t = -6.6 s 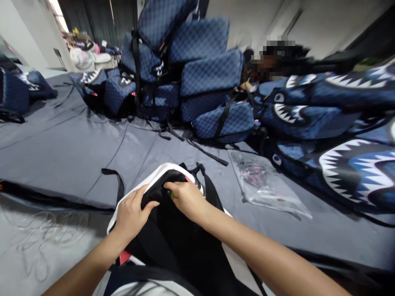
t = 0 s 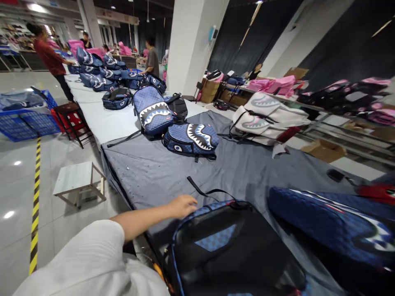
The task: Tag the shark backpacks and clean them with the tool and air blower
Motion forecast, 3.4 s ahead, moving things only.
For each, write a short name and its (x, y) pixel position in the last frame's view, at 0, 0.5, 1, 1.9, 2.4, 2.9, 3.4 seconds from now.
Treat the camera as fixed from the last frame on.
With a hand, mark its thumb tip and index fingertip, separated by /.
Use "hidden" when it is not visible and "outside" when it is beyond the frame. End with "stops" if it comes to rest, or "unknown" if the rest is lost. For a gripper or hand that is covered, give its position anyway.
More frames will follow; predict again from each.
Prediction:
blue checkered shark backpack: (235, 251) (222, 209) (215, 199) (218, 201) (222, 202) (205, 210) (206, 195)
small green and black tool: hidden (243, 254) (238, 238) (236, 240) (253, 216) (217, 241) (194, 201)
left hand: (194, 208)/(197, 206) (146, 157)/(148, 159) (148, 173)/(149, 176) (169, 203)/(180, 192) (191, 199)/(195, 194) (174, 186)/(177, 192) unknown

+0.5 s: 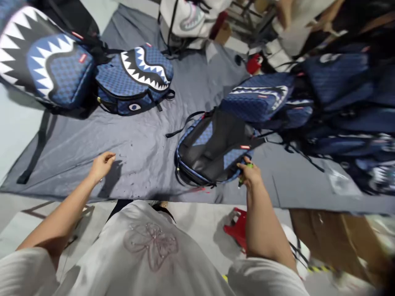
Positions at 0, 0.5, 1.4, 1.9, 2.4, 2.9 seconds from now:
blue checkered shark backpack: (215, 148) (210, 146) (222, 150) (241, 157) (223, 169) (210, 152)
small green and black tool: (246, 170) (242, 165) (238, 165) (272, 155) (243, 184) (202, 164)
left hand: (114, 158)/(114, 156) (139, 174)/(137, 172) (190, 186)/(190, 168) (215, 173)/(206, 161) (186, 170)/(188, 171) unknown
right hand: (234, 164)/(241, 158) (233, 159)/(240, 151) (232, 163)/(235, 153) (263, 149)/(263, 135) (236, 181)/(229, 174) (196, 163)/(194, 156)

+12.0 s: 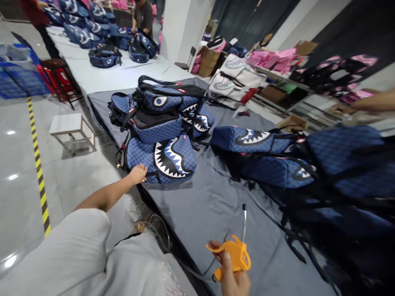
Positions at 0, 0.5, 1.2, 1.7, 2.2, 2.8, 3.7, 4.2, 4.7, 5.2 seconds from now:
blue checkered shark backpack: (160, 158) (219, 232) (219, 226) (218, 224) (215, 215) (217, 221) (223, 233) (232, 239) (229, 236) (229, 233)
orange air blow gun: (233, 253) (251, 280) outside (276, 253) (221, 234) (241, 256) outside outside (196, 295) outside
left hand: (148, 179)/(149, 169) (209, 162)/(198, 170) (194, 223)/(201, 207) (192, 196)/(190, 207) (182, 191)/(185, 205) (194, 224)/(200, 210) (209, 243)/(206, 243) (205, 234)/(204, 225) (194, 208)/(191, 218) (190, 201)/(197, 218)

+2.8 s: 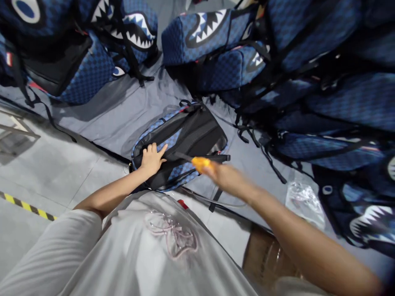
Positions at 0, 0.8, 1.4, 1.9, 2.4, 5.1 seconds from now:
blue checkered shark backpack: (180, 148) (187, 154) (193, 156) (191, 155) (191, 153) (180, 148)
orange air blow gun: (202, 164) (229, 203) (214, 215) (178, 202) (183, 200) (167, 217)
left hand: (164, 160)/(166, 146) (179, 167)/(178, 168) (172, 164)/(170, 157) (158, 148)/(158, 157) (153, 143)/(164, 155) (174, 154)/(181, 152)
right hand: (211, 161)/(213, 164) (245, 196)/(242, 205) (215, 219)/(215, 219) (176, 206)/(177, 208) (178, 204)/(179, 206) (165, 225)/(161, 218)

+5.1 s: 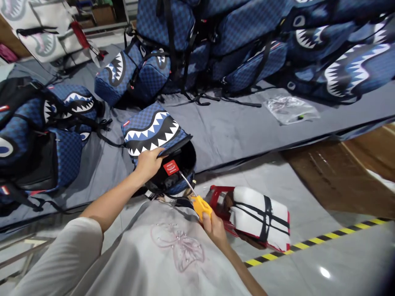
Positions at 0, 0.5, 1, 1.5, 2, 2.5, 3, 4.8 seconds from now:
blue checkered shark backpack: (159, 148) (196, 147) (180, 142) (170, 141) (177, 138) (180, 134) (179, 137) (193, 94)
blue checkered shark backpack: (22, 119) (22, 119) hidden hidden hidden hidden hidden outside
orange air blow gun: (201, 206) (201, 191) (202, 179) (214, 179) (207, 172) (201, 166) (210, 159) hidden
left hand: (161, 156)/(165, 151) (205, 160)/(209, 159) (183, 132)/(183, 130) (167, 129)/(168, 134) (181, 126)/(180, 131) (187, 124)/(186, 125) (195, 130)/(193, 130) (63, 130)/(31, 121)

